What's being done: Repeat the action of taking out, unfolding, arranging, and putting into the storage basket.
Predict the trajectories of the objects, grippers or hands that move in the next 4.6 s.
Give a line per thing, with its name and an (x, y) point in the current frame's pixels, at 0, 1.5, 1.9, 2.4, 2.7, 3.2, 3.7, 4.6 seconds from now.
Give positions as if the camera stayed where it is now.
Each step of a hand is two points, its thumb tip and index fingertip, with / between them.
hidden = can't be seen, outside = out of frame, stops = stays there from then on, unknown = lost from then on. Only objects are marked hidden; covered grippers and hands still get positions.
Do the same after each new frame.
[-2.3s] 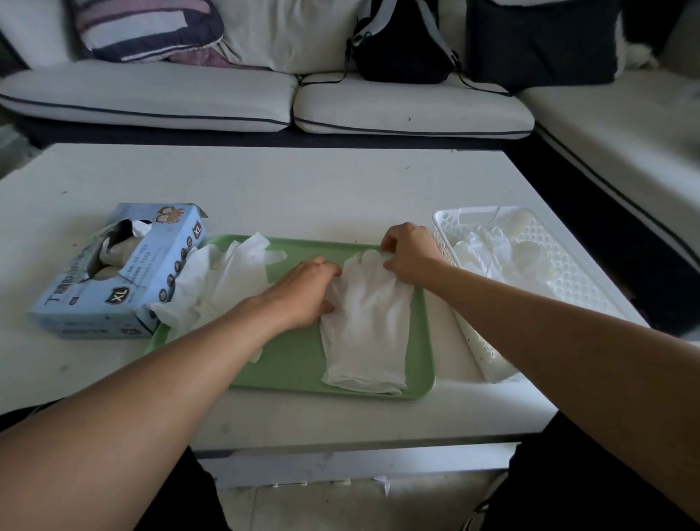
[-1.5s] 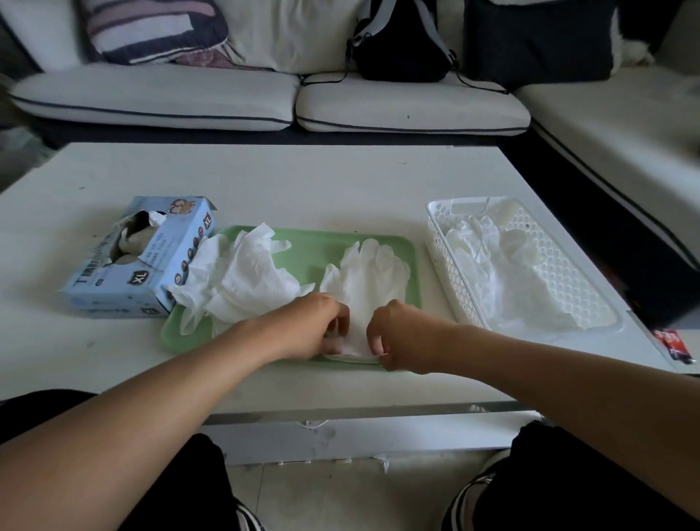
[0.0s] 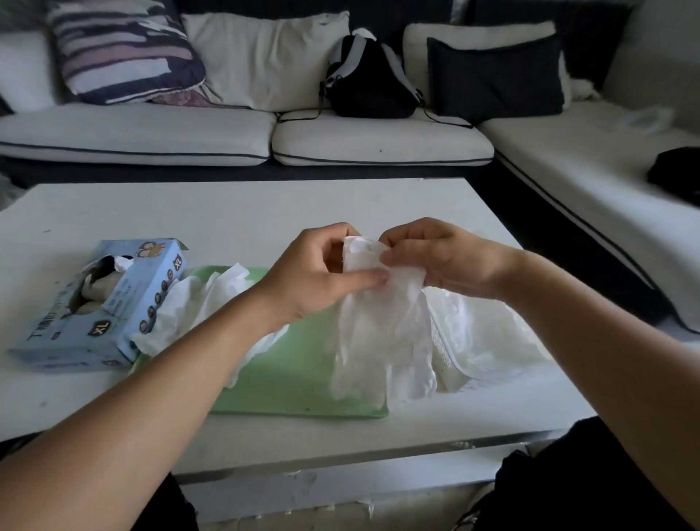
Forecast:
white disposable glove: (383, 323) (565, 184) (554, 299) (524, 319) (442, 301) stops
white disposable glove: (217, 301) (217, 301) (217, 301) (217, 301) (217, 301) (217, 301) (241, 322) (324, 277)
left hand: (389, 282)/(367, 270) (489, 179)/(484, 184) (488, 339)/(488, 339) (481, 343)/(457, 310) (456, 323)/(446, 285) (216, 352)/(225, 290) (224, 356)/(221, 313) (312, 247)/(307, 248)
right hand: (383, 259)/(384, 276) (541, 170)/(529, 175) (531, 335)/(527, 325) (489, 351)/(455, 290) (467, 345)/(433, 276) (237, 356)/(232, 312) (265, 308)/(269, 317) (337, 226)/(317, 235)

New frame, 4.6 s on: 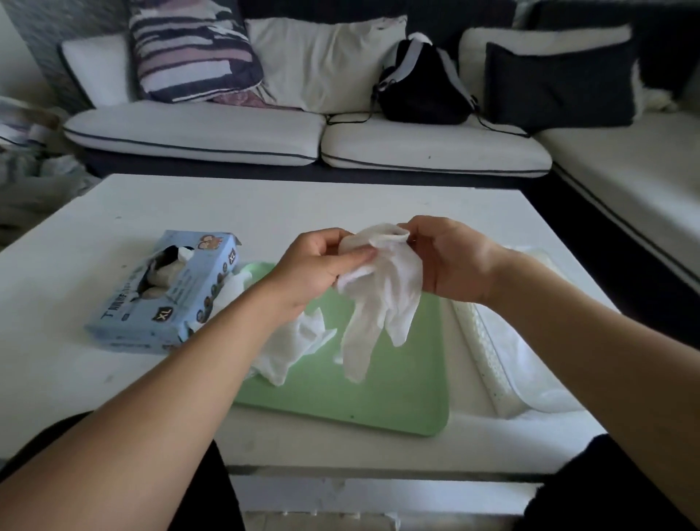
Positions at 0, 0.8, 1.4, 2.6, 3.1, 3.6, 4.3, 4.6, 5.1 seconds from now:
white disposable glove: (381, 285) (375, 315) (378, 339) (374, 350) (377, 355) (369, 366) stops
white disposable glove: (290, 339) (290, 339) (290, 339) (290, 339) (290, 339) (273, 326) (286, 277) (324, 295) (372, 273)
left hand: (373, 253)/(367, 254) (370, 246)/(385, 250) (390, 284)/(397, 288) (358, 387)/(355, 388) (366, 376)/(366, 340) (264, 379)/(269, 316) (260, 361)/(263, 307) (262, 346)/(260, 301) (363, 240)/(376, 235)
right hand: (399, 234)/(377, 242) (369, 276)/(385, 279) (394, 306)/(397, 305) (383, 389)/(382, 386) (391, 350)/(408, 330) (277, 376)/(273, 355) (320, 245)/(308, 257) (343, 215)/(331, 222) (375, 230)/(382, 217)

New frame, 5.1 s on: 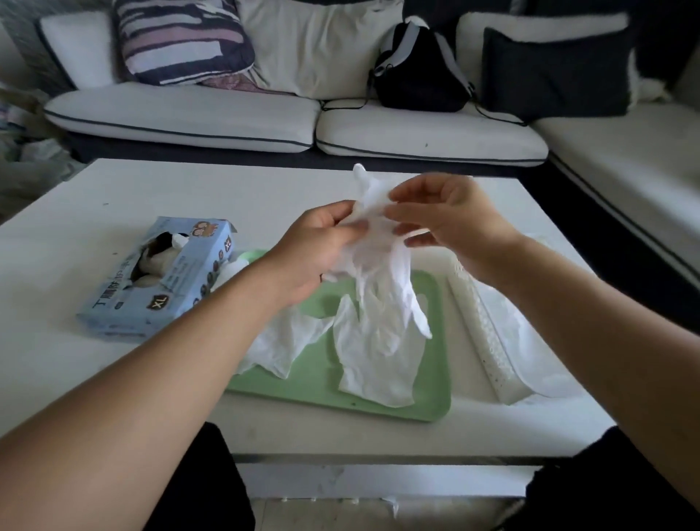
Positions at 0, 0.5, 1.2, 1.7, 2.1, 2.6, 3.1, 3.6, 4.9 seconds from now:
white disposable glove: (381, 361) (381, 361) (381, 361) (381, 361) (383, 360) (385, 359) (388, 358) (419, 306) (591, 203)
white disposable glove: (381, 257) (379, 286) (402, 217) (387, 303) (389, 322) (384, 326) (382, 356) (413, 301) (574, 200)
left hand: (368, 225)/(381, 219) (384, 265)/(401, 250) (387, 209)/(393, 203) (345, 339)/(362, 343) (352, 374)/(357, 374) (360, 398)/(352, 378) (361, 393)/(363, 398) (425, 255)/(408, 242) (557, 144)/(554, 118)
right hand: (382, 214)/(388, 201) (405, 263)/(402, 258) (417, 208)/(417, 204) (397, 355)/(380, 352) (388, 393)/(380, 378) (390, 391)/(390, 387) (391, 414)/(390, 407) (439, 246)/(435, 255) (629, 120)/(592, 134)

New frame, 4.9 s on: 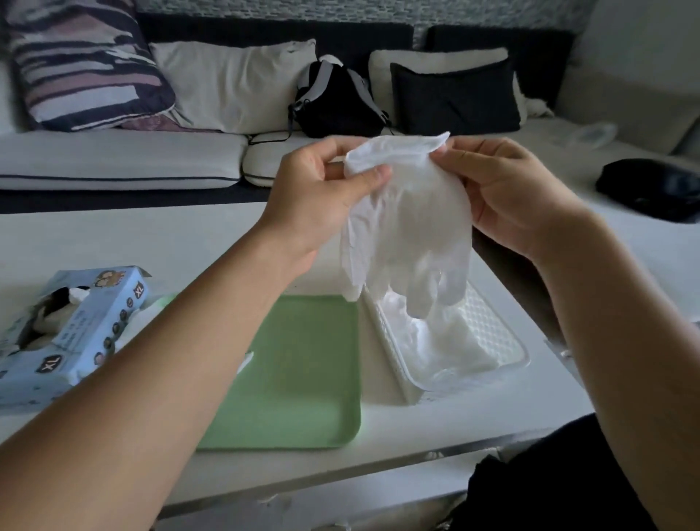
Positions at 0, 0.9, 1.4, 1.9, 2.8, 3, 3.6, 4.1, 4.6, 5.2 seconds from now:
white disposable glove: (407, 224) (448, 280) (445, 319) (433, 321) (438, 329) (437, 334) hidden hidden hidden hidden
white disposable glove: (407, 221) (450, 280) (447, 317) (435, 319) (440, 327) (414, 328) stops
white disposable glove: (196, 360) (196, 360) (196, 360) (196, 360) (196, 360) (196, 360) (166, 368) (215, 381) (222, 302) (268, 289)
left hand: (384, 177)/(379, 156) (429, 290)/(429, 282) (430, 369)/(450, 373) (430, 338)/(400, 312) (442, 373)/(400, 313) (416, 334)/(392, 275) (167, 423)/(168, 365) (146, 380)/(141, 373) (213, 312)/(246, 291) (271, 260)/(248, 248)
right hand: (434, 154)/(414, 166) (469, 284)/(459, 279) (484, 355)/(470, 354) (431, 348)/(416, 293) (453, 371)/(414, 287) (398, 321)/(385, 268) (191, 416)/(183, 388) (265, 399)/(264, 403) (264, 254)/(249, 256) (286, 259)/(279, 260)

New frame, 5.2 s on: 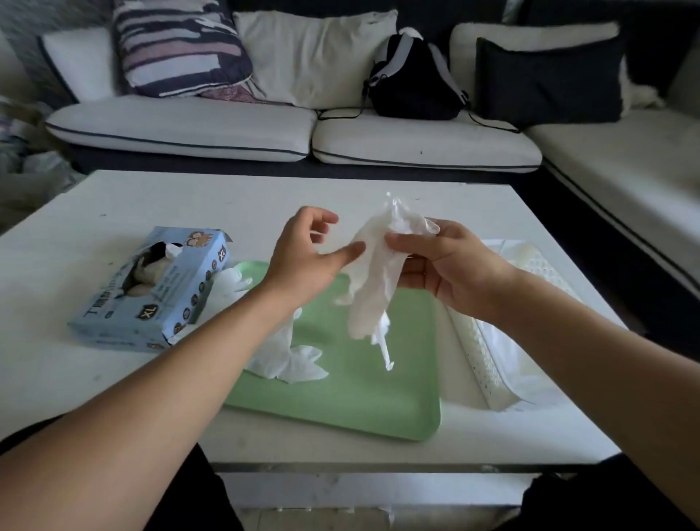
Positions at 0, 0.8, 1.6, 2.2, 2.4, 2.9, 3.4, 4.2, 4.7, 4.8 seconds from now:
white disposable glove: (377, 268) (370, 322) (373, 310) (377, 355) (377, 359) (368, 356) (373, 355) (359, 370) stops
white disposable glove: (279, 353) (279, 353) (279, 353) (279, 353) (279, 353) (279, 353) (279, 353) (249, 334) (259, 334) (265, 329)
left hand: (366, 239)/(341, 224) (367, 270)/(378, 291) (353, 338)/(355, 331) (372, 393)/(366, 389) (365, 354)/(362, 325) (352, 368)/(329, 342) (359, 413)/(363, 354) (222, 366)/(245, 315) (259, 339)/(249, 319) (271, 340)/(256, 324)
right hand: (388, 239)/(377, 239) (378, 301)/(364, 299) (390, 335)/(385, 321) (384, 378)/(381, 379) (375, 344)/(367, 317) (367, 360)/(353, 300) (373, 352)/(382, 312) (260, 379)/(262, 356) (298, 313)/(296, 320) (299, 310)/(296, 320)

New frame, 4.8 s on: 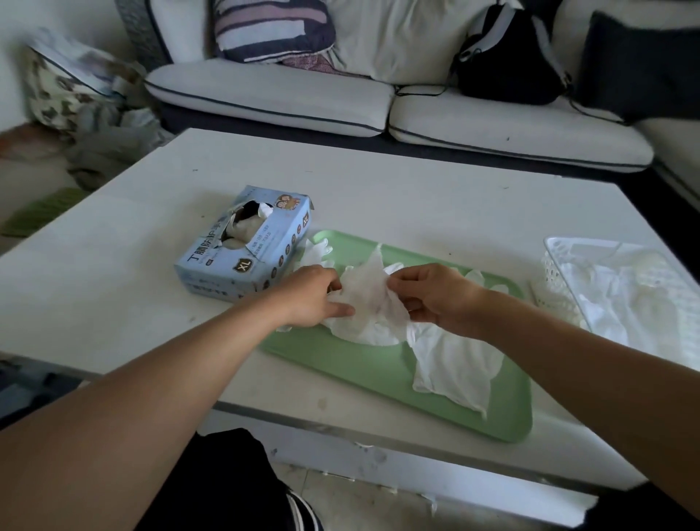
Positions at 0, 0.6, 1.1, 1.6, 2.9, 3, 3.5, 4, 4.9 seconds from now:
white disposable glove: (369, 298) (440, 260) (483, 273) (506, 279) (477, 300) (477, 299) (467, 323) (467, 335) (465, 336)
left hand: (353, 311)/(336, 293) (329, 277)/(312, 251) (487, 229)/(493, 237) (508, 215)/(520, 225) (451, 343)/(462, 339) (450, 349)/(463, 346) (458, 392)/(443, 381) (444, 389)/(454, 333) (439, 389)/(457, 328)
right hand: (387, 285)/(381, 296) (473, 199)/(456, 203) (514, 250)/(504, 211) (537, 230)/(507, 233) (480, 353)/(469, 344) (481, 356)/(463, 345) (464, 356)/(471, 353) (483, 286)/(486, 280) (489, 283)/(491, 274)

